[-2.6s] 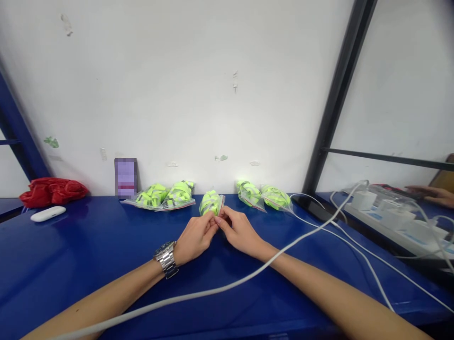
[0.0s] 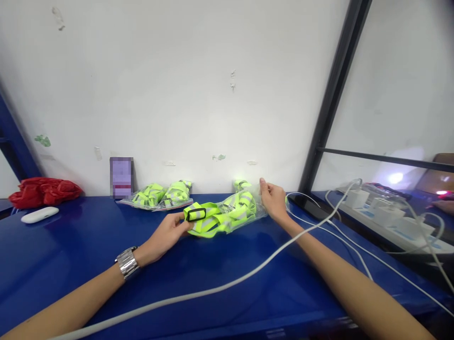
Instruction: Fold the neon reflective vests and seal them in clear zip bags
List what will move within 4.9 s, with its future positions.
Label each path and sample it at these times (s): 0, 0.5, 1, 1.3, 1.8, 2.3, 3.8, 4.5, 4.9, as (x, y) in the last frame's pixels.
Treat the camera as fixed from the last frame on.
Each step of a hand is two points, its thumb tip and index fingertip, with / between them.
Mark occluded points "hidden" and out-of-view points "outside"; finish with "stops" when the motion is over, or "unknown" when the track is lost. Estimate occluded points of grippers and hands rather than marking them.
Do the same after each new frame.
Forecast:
neon reflective vest: (216, 216) (190, 240) (195, 248) (200, 258) (206, 267) (202, 264) (214, 204) (216, 203) (211, 206)
clear zip bag: (243, 208) (258, 198) (221, 183) (206, 196) (203, 200) (202, 203) hidden hidden hidden
left hand: (197, 225)/(201, 221) (154, 227)/(145, 232) (199, 235)/(208, 219) (207, 249)/(219, 234) (212, 254)/(224, 240) (213, 252)/(213, 221) (208, 212)/(213, 193) (196, 212)/(201, 199) (201, 219)/(206, 198)
right hand: (261, 179)/(262, 196) (281, 172)/(276, 186) (241, 164)/(240, 168) (214, 173)/(216, 171) (196, 216)/(191, 204) (198, 202)/(202, 195) (215, 212)/(209, 185) (241, 209)/(238, 210) (219, 220)/(219, 201)

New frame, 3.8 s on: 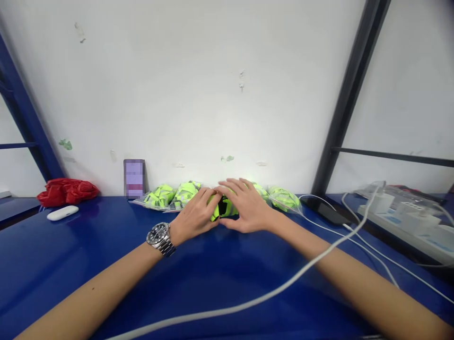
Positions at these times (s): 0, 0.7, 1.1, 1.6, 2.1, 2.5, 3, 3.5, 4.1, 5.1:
neon reflective vest: (224, 207) (226, 206) (222, 209) (220, 215) (223, 215) (222, 216) (223, 216) (223, 214) (221, 215) (231, 208)
left hand: (218, 215)/(223, 196) (207, 215)/(211, 201) (212, 223)/(217, 201) (197, 240)/(199, 223) (227, 245)/(233, 229) (223, 245)/(229, 234) (216, 247)/(219, 222) (215, 242)/(215, 213) (225, 248)/(228, 219) (226, 190)/(226, 193)
right hand: (226, 216)/(219, 188) (253, 213)/(249, 213) (230, 224)/(230, 204) (241, 237)/(231, 217) (240, 242)/(232, 227) (239, 245)/(230, 231) (245, 238)/(238, 225) (247, 236)/(239, 220) (243, 239)/(229, 211) (226, 261)/(220, 250)

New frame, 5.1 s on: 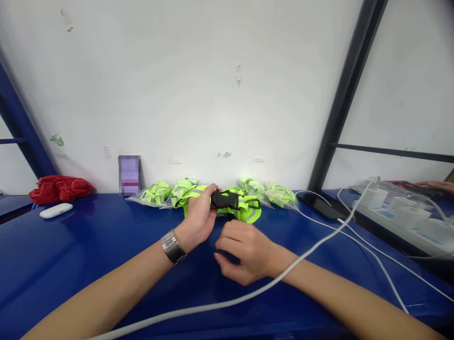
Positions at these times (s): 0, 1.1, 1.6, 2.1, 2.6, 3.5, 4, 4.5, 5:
neon reflective vest: (224, 204) (218, 208) (216, 215) (215, 216) (216, 218) (213, 218) stops
left hand: (219, 185)/(219, 188) (207, 219)/(212, 217) (202, 238)/(213, 233) (208, 240)/(217, 242) (212, 246)/(217, 248) (224, 258)/(224, 234) (218, 253)/(221, 254) (213, 247)/(213, 253) (216, 258)/(216, 260)

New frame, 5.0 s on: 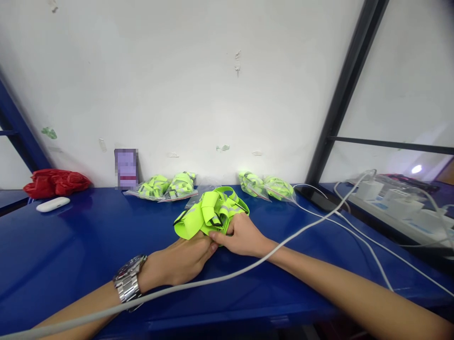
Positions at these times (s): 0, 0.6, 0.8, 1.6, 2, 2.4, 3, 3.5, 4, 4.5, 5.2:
neon reflective vest: (211, 211) (216, 213) (218, 214) (217, 210) (220, 215) (220, 215) (224, 212) (217, 217) (212, 221) (206, 218) (204, 216)
left hand: (216, 247)/(216, 249) (220, 246)/(222, 241) (219, 252)/(219, 243) (215, 241)/(214, 236) (206, 232)/(211, 236) (210, 228)/(212, 233) (217, 235)/(215, 234) (198, 243)/(216, 237) (202, 227)/(196, 236) (194, 224)/(196, 232) (198, 245)/(206, 226)
right hand: (212, 234)/(237, 241) (222, 232)/(235, 242) (223, 232)/(232, 241) (224, 240)/(223, 243) (223, 228)/(229, 240) (225, 228)/(224, 232) (223, 256)/(226, 242) (226, 233)/(228, 241) (216, 227)/(225, 236) (217, 233)/(221, 229) (217, 250)/(220, 231)

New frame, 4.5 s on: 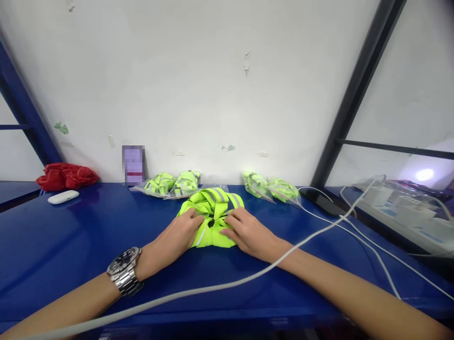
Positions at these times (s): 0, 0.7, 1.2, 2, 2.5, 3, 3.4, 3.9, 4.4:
neon reflective vest: (213, 216) (212, 214) (212, 215) (215, 219) (225, 224) (224, 223) (219, 218) stops
left hand: (202, 222)/(203, 229) (205, 243)/(213, 225) (203, 242)/(211, 219) (204, 228)/(212, 217) (216, 211)/(212, 210) (214, 214)/(213, 214) (218, 228)/(217, 214) (219, 243)/(219, 214) (219, 243)/(219, 216)
right hand: (225, 232)/(228, 228) (224, 248)/(227, 230) (225, 248)/(223, 229) (226, 232)/(233, 238) (233, 213)/(246, 230) (235, 229)/(234, 219) (241, 229)/(234, 223) (242, 221)/(233, 218) (242, 225)/(232, 217)

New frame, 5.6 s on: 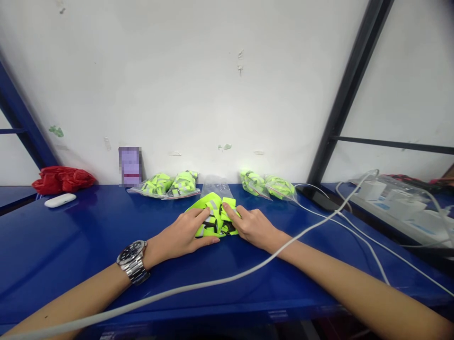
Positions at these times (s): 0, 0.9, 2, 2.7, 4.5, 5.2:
neon reflective vest: (215, 215) (216, 215) (215, 213) (226, 230) (232, 209) (233, 205)
left hand: (215, 240)/(215, 214) (215, 237)/(214, 217) (216, 232)/(216, 214) (218, 214)/(212, 218) unknown
right hand: (237, 219)/(224, 205) (228, 240)/(221, 211) (225, 232)/(223, 217) (225, 219)/(245, 238) (236, 200)/(234, 188) (237, 201)/(241, 184)

